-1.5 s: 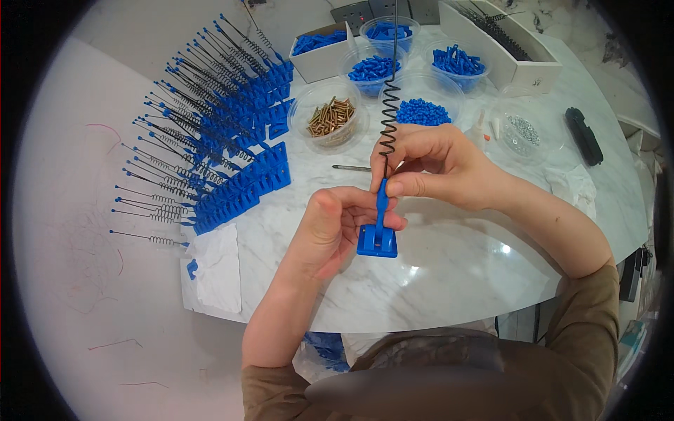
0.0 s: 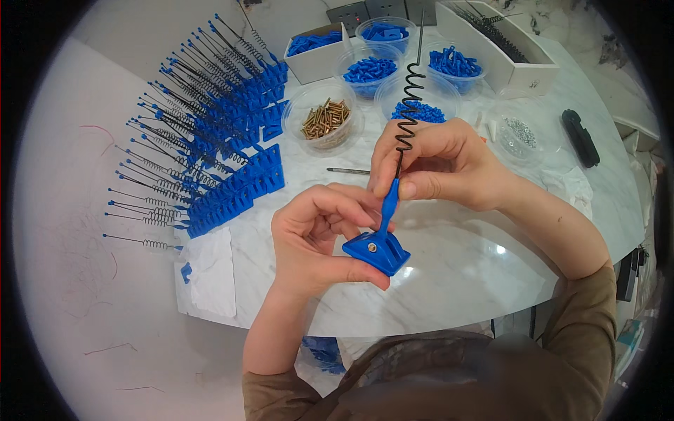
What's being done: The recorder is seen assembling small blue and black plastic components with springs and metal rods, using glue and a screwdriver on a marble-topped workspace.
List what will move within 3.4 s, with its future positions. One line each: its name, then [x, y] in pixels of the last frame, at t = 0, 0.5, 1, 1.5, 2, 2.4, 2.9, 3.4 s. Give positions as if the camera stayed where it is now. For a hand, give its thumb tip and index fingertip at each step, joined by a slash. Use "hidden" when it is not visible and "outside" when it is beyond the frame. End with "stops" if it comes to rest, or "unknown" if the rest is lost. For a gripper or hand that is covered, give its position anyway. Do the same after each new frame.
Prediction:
black spring antenna with blue base: [398, 168] [400, 174] [389, 171] [393, 167] [358, 168] [391, 182] [407, 195] [424, 205]
small crumpled white tissue: [571, 189] [571, 189] [571, 189] [571, 189] [571, 189] [569, 197] [498, 241] [460, 252]
left hand: [388, 289]/[363, 220] [398, 291]/[384, 182] [396, 278]/[383, 182] [378, 304]/[368, 176] [363, 308]/[343, 176] [407, 290]/[384, 185] [426, 277]/[414, 208] [430, 276]/[425, 217]
right hand: [403, 202]/[392, 191] [408, 209]/[404, 193] [402, 203]/[393, 190] [410, 187]/[393, 177] [559, 48]/[514, 51] [566, 211]/[567, 202] [489, 244]/[490, 227] [437, 247]/[437, 236]

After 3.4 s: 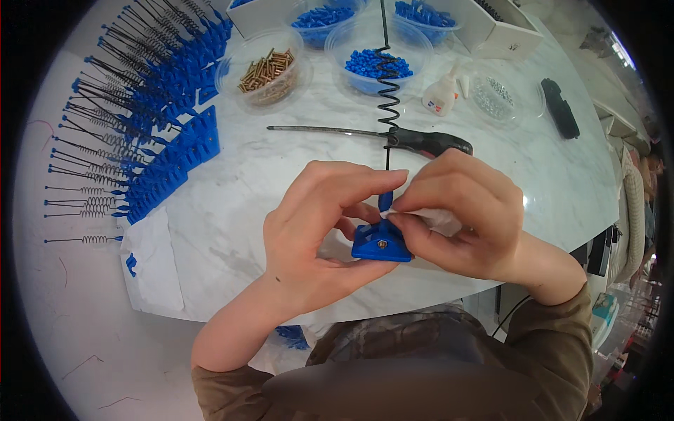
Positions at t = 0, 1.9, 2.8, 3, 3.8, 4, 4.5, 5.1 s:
black spring antenna with blue base: [388, 163] [359, 151] [376, 162] [383, 166] [381, 174] stops
small crumpled white tissue: [434, 221] [466, 202] [450, 217] [444, 217] stops
left hand: [397, 251]/[389, 178] [376, 311]/[354, 175] [393, 298]/[367, 167] [400, 277]/[381, 184] [408, 256]/[396, 189] [408, 254]/[395, 186] stops
right hand: [405, 215]/[407, 202] [449, 206]/[451, 191] [429, 219]/[428, 209] [415, 227]/[409, 212] [407, 224]/[404, 214] stops

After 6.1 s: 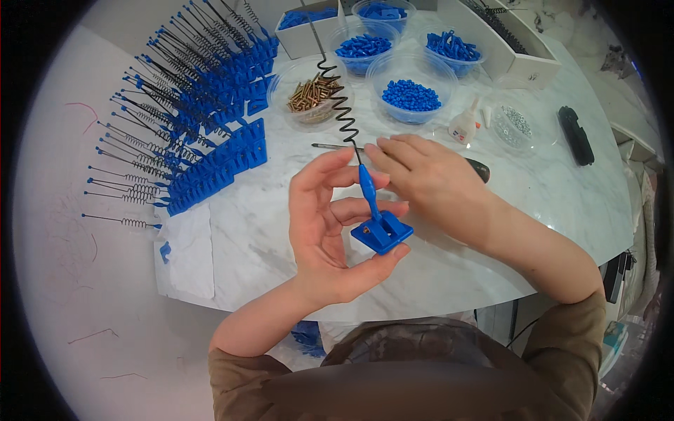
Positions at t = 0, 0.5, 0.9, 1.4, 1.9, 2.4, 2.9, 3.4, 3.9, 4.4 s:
black spring antenna with blue base: [357, 154] [346, 151] [356, 152] [370, 159] [375, 160] [376, 160] [383, 161] [372, 161] [382, 169] [416, 182]
small crumpled white tissue: [468, 245] [469, 267] [469, 267] [469, 267] [469, 267] [469, 267] [469, 267] [469, 267] [481, 244] [424, 235]
screwdriver with black and red handle: [416, 156] [441, 155] [473, 182] [468, 205] [466, 205] [466, 204] [471, 203] [475, 187] [484, 185] [484, 185]
left hand: [398, 251]/[342, 150] [388, 255]/[331, 162] [397, 256]/[343, 160] [415, 244]/[357, 147] [415, 246]/[358, 149] [420, 242]/[368, 150] [417, 242]/[369, 149] [409, 234]/[357, 152] [418, 234]/[376, 159] [394, 239]/[413, 173]
right hand: [407, 185]/[381, 148] [447, 183]/[421, 149] [474, 192]/[444, 152] [466, 219]/[422, 190] [470, 219]/[421, 186] [471, 218]/[422, 183] [472, 216]/[424, 184] [452, 193]/[431, 158] [477, 241]/[463, 215] [435, 238]/[421, 218]

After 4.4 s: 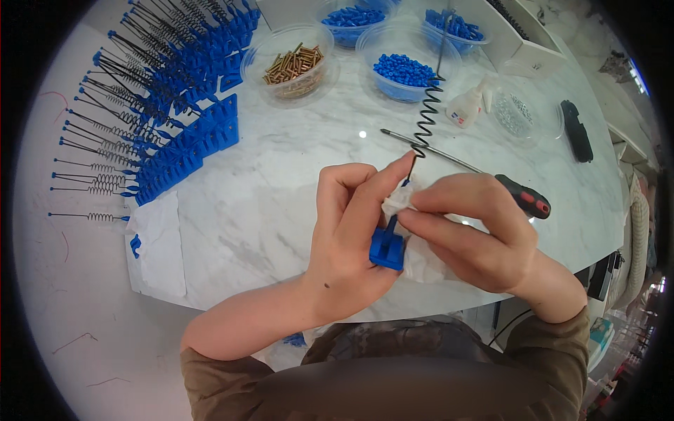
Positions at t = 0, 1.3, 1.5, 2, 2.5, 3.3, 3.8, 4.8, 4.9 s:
black spring antenna with blue base: [412, 168] [384, 156] [434, 181] [459, 192] [456, 201] [456, 188] [449, 184] [464, 174] [465, 175]
small crumpled white tissue: [421, 232] [432, 226] [416, 216] stops
left hand: [382, 233]/[410, 157] [416, 262]/[381, 151] [418, 310]/[421, 171] [370, 226]/[299, 122] [366, 237]/[295, 160] [382, 246]/[328, 147] [382, 241]/[332, 155] [400, 270]/[359, 172] [396, 265]/[361, 171]
right hand: [432, 234]/[420, 211] [432, 194]/[417, 169] [448, 194]/[437, 150] [486, 216]/[488, 171] [475, 228]/[491, 197] [479, 207]/[476, 168] [471, 191]/[465, 165] [483, 187]/[481, 139] [472, 195]/[472, 138]

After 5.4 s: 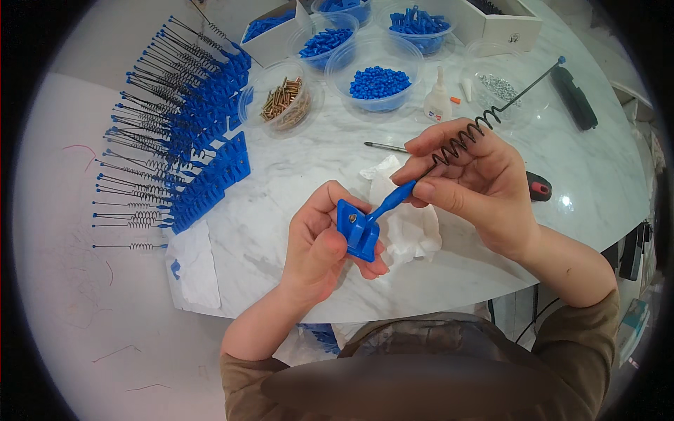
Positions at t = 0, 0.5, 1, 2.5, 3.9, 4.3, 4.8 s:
black spring antenna with blue base: [427, 173] [433, 174] [462, 174] [139, 261] [157, 270] [156, 273] [149, 284]
left hand: [325, 239]/[361, 207] [364, 228]/[370, 217] [415, 248]/[390, 201] [179, 263]/[180, 256] [175, 269]/[175, 272] [172, 272]/[171, 276] [199, 280]/[179, 276]
right hand: [427, 189]/[416, 140] [433, 196]/[425, 143] [451, 189]/[464, 135] [423, 207]/[409, 206] [411, 254]/[397, 251] [411, 256]/[392, 252] [407, 260]/[387, 254]

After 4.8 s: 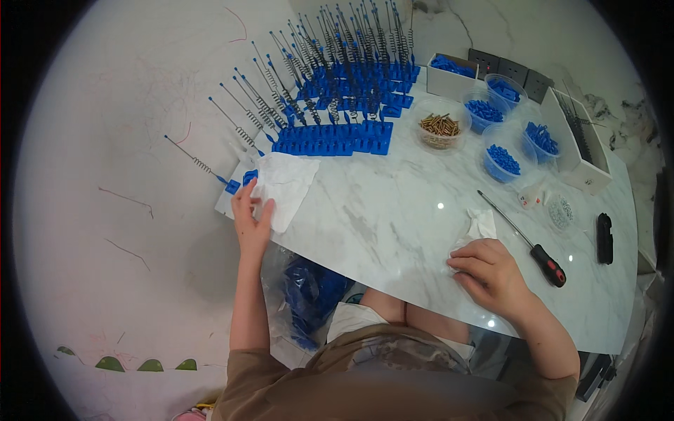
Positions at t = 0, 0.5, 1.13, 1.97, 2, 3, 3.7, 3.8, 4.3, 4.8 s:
small crumpled white tissue: [480, 226] [480, 226] [486, 231] [597, 256] [597, 256] [597, 256] [597, 256] [597, 256] [597, 256] hidden
flat white tissue sheet: [286, 187] [292, 201] [293, 195] [286, 190] stops
blue square plastic base: hidden hidden hidden hidden hidden hidden [446, 57] [451, 53] [475, 168] [466, 152]
left hand: [267, 201]/[252, 185] [274, 213]/[273, 209] [273, 197]/[273, 178] [461, 185]/[465, 170] [460, 183]/[462, 168] [459, 188]/[461, 183] [465, 185]/[464, 166] [462, 181]/[458, 159] [469, 185]/[468, 159] [463, 174]/[457, 145]
right hand: [462, 278]/[457, 264] [459, 277]/[456, 265] [460, 275]/[450, 267] [605, 231]/[607, 226] [605, 226]/[607, 221] [445, 62]/[443, 59] [455, 53]/[457, 51] [461, 52]/[466, 50] [491, 136]/[496, 141] [516, 99]/[517, 96]

